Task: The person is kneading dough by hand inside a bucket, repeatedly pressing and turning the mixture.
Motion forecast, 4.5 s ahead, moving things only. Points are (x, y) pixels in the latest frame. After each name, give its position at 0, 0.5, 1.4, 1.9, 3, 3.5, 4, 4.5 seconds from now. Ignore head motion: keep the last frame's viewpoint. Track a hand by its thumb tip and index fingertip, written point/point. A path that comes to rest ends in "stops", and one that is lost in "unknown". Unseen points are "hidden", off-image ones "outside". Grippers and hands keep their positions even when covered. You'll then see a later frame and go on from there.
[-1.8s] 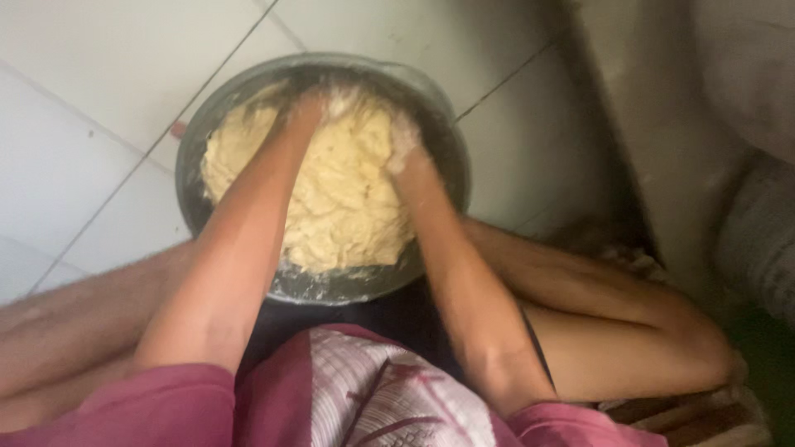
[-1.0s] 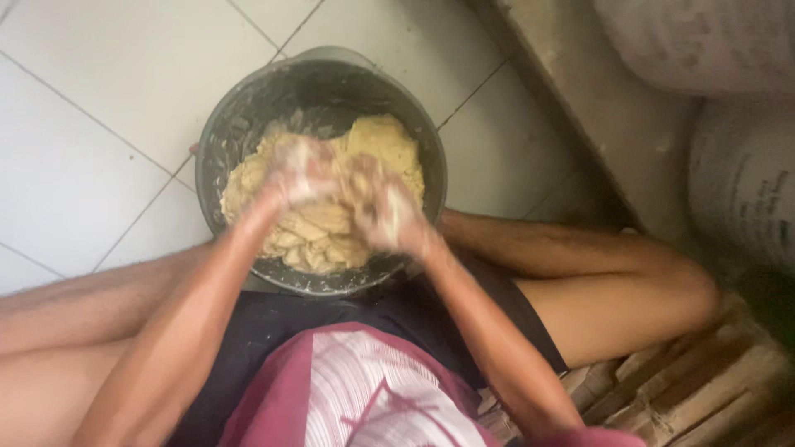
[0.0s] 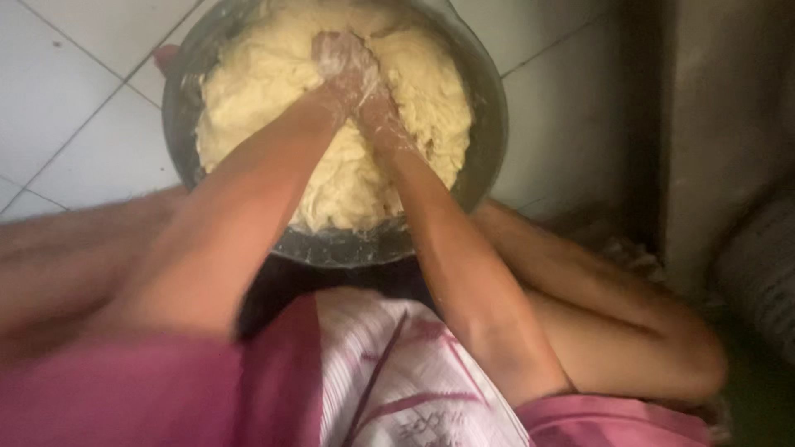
pale yellow dough: (333, 118) (325, 143) (314, 157) (331, 145) (328, 140) (324, 124) (331, 149) (316, 150)
gray-green plastic bucket: (335, 118) (335, 118) (310, 150) (326, 133) (325, 139) (325, 139) (325, 139) (311, 148)
left hand: (326, 121)/(324, 118) (340, 171)/(337, 158) (341, 45)/(333, 39) (291, 54)/(307, 68) (338, 111)/(333, 116) (333, 109)/(327, 116) (336, 135)/(330, 137) (339, 55)/(329, 55)
right hand: (341, 163)/(344, 153) (358, 200)/(362, 184) (357, 97)/(369, 75) (349, 106)/(350, 78) (359, 118)/(361, 112) (349, 118)/(348, 96) (413, 160)/(404, 135) (378, 86)/(388, 68)

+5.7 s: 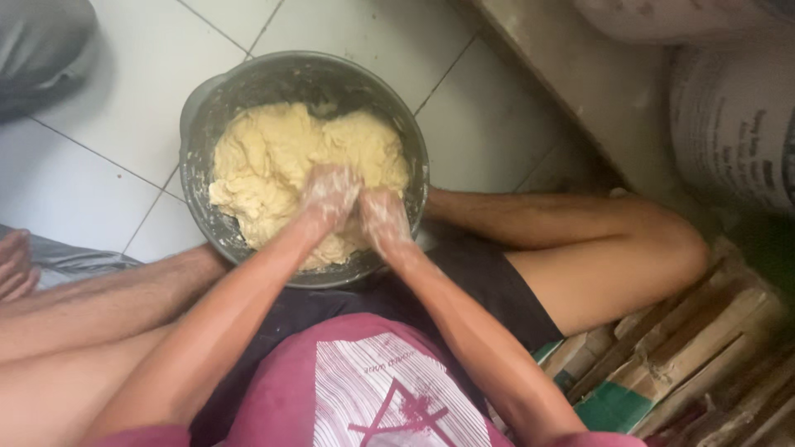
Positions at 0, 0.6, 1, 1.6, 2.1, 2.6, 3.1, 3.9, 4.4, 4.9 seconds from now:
pale yellow dough: (307, 180) (308, 164) (307, 159) (314, 178) (307, 183) (314, 190) (308, 179) (303, 172) (309, 172) (306, 181)
gray-green plastic bucket: (304, 169) (304, 169) (304, 169) (304, 169) (302, 184) (308, 185) (303, 177) stops
left hand: (352, 189)/(346, 192) (345, 138)/(340, 144) (338, 146)/(333, 150) (316, 179)/(314, 185) (327, 104)/(320, 102) (326, 99)/(319, 102) (314, 219)/(329, 192) (322, 151)/(320, 146) (326, 178)/(319, 163) (301, 152)/(284, 131)
right hand: (357, 214)/(365, 210) (353, 160)/(356, 151) (340, 146)/(340, 131) (373, 183)/(367, 160) (354, 113)/(355, 100) (347, 113)/(337, 90) (346, 211)/(344, 206) (330, 137)/(337, 124) (316, 139)/(314, 122) (357, 155)/(371, 129)

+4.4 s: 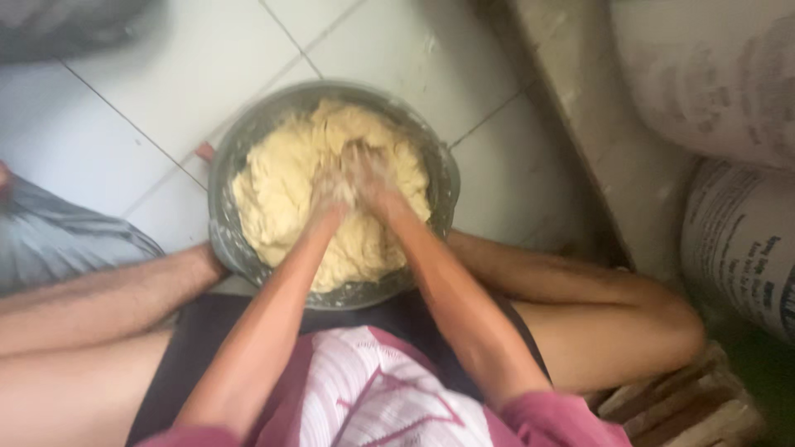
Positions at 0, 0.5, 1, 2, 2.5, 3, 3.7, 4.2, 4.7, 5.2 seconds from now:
pale yellow dough: (330, 192) (332, 204) (325, 216) (334, 206) (323, 201) (314, 205) (333, 206) (335, 205) (321, 205) (338, 205)
gray-green plastic bucket: (332, 195) (332, 195) (324, 221) (327, 206) stops
left hand: (344, 201)/(340, 184) (333, 174)/(321, 150) (323, 153)/(317, 137) (354, 251)/(360, 212) (361, 218)/(367, 194) (359, 176)/(358, 173) (341, 215)/(336, 211) (342, 217)/(334, 197) (303, 148)/(294, 133) (324, 134)/(321, 126)
right hand: (350, 164)/(351, 148) (388, 191)/(408, 169) (370, 157)/(374, 138) (379, 262)/(375, 228) (371, 231)/(374, 217) (344, 178)/(349, 169) (337, 173)/(335, 155) (387, 187)/(383, 172) (359, 139)/(357, 126) (354, 139)/(348, 126)

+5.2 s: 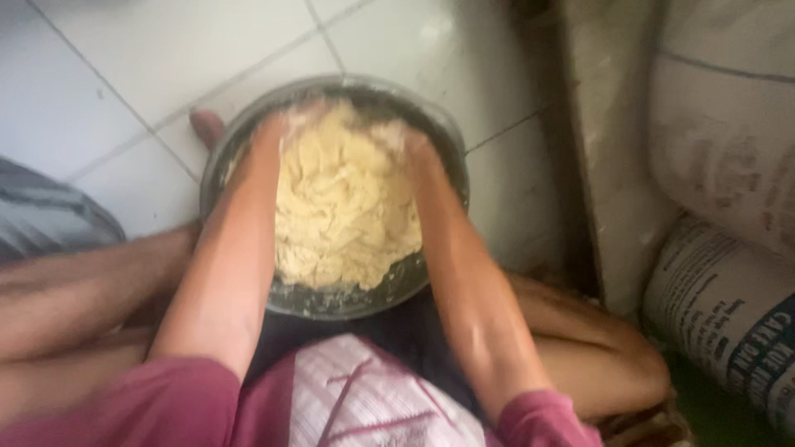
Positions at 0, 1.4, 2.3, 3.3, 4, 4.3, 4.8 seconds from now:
pale yellow dough: (338, 199) (321, 175) (323, 194) (314, 200) (333, 207) (336, 210) (323, 194)
gray-green plastic bucket: (334, 199) (323, 190) (323, 190) (314, 196) (329, 191) stops
left hand: (333, 119)/(329, 107) (332, 216)/(330, 215) (351, 199)/(357, 173) (334, 111)/(329, 106) (367, 167)/(346, 137) (375, 238)/(366, 193) (348, 203)/(343, 201)
right hand: (368, 132)/(362, 115) (355, 158)/(352, 146) (422, 211)/(426, 185) (357, 131)/(360, 109) (366, 208)/(363, 174) (389, 235)/(390, 220) (362, 175)/(359, 167)

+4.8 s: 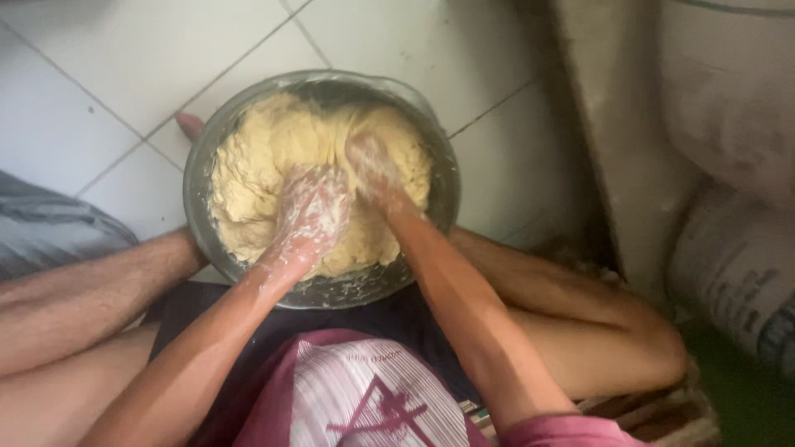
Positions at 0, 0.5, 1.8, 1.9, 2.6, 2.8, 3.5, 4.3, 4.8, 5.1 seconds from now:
pale yellow dough: (320, 184) (325, 172) (313, 181) (315, 175) (323, 184) (330, 195) (331, 183) (333, 172) (333, 191) (326, 195)
left hand: (345, 196)/(340, 194) (342, 204)/(341, 184) (327, 109)/(325, 86) (325, 107)/(322, 88) (362, 123)/(356, 114) (375, 162)/(364, 141) (365, 162)/(349, 131) (338, 191)/(341, 159) (349, 215)/(332, 193) (356, 126)/(350, 89)
right hand: (363, 157)/(359, 148) (355, 122)/(356, 103) (381, 111)/(378, 107) (369, 98)/(367, 93) (356, 175)/(361, 139) (374, 236)/(375, 203) (359, 177)/(363, 165) (361, 147)/(364, 111) (405, 206)/(408, 180) (402, 158)/(404, 147)

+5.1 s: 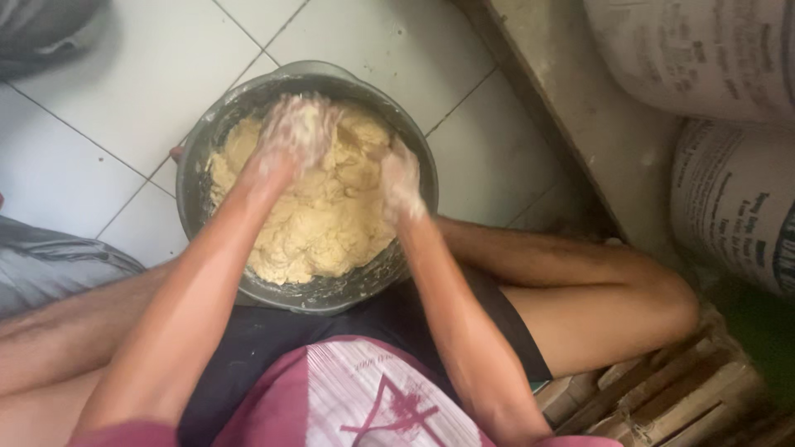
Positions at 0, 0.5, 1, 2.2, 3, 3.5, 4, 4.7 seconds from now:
pale yellow dough: (309, 196) (311, 200) (305, 202) (305, 197) (311, 193) (309, 194) (323, 188) (320, 198)
gray-green plastic bucket: (307, 189) (309, 193) (306, 183) (302, 184) (302, 184) (304, 190) (327, 181) (316, 176)
left hand: (324, 125)/(314, 95) (311, 109)/(304, 97) (295, 154)/(284, 136) (301, 149)/(300, 118) (296, 192)/(290, 171) (285, 125)/(287, 111) (272, 131)/(262, 125) (347, 208)/(331, 198)
right hand: (373, 148)/(377, 142) (336, 113)/(333, 110) (331, 148)/(331, 123) (314, 144)/(320, 133) (365, 177)/(389, 157) (332, 114)/(346, 102) (318, 123)/(314, 97) (371, 229)/(368, 213)

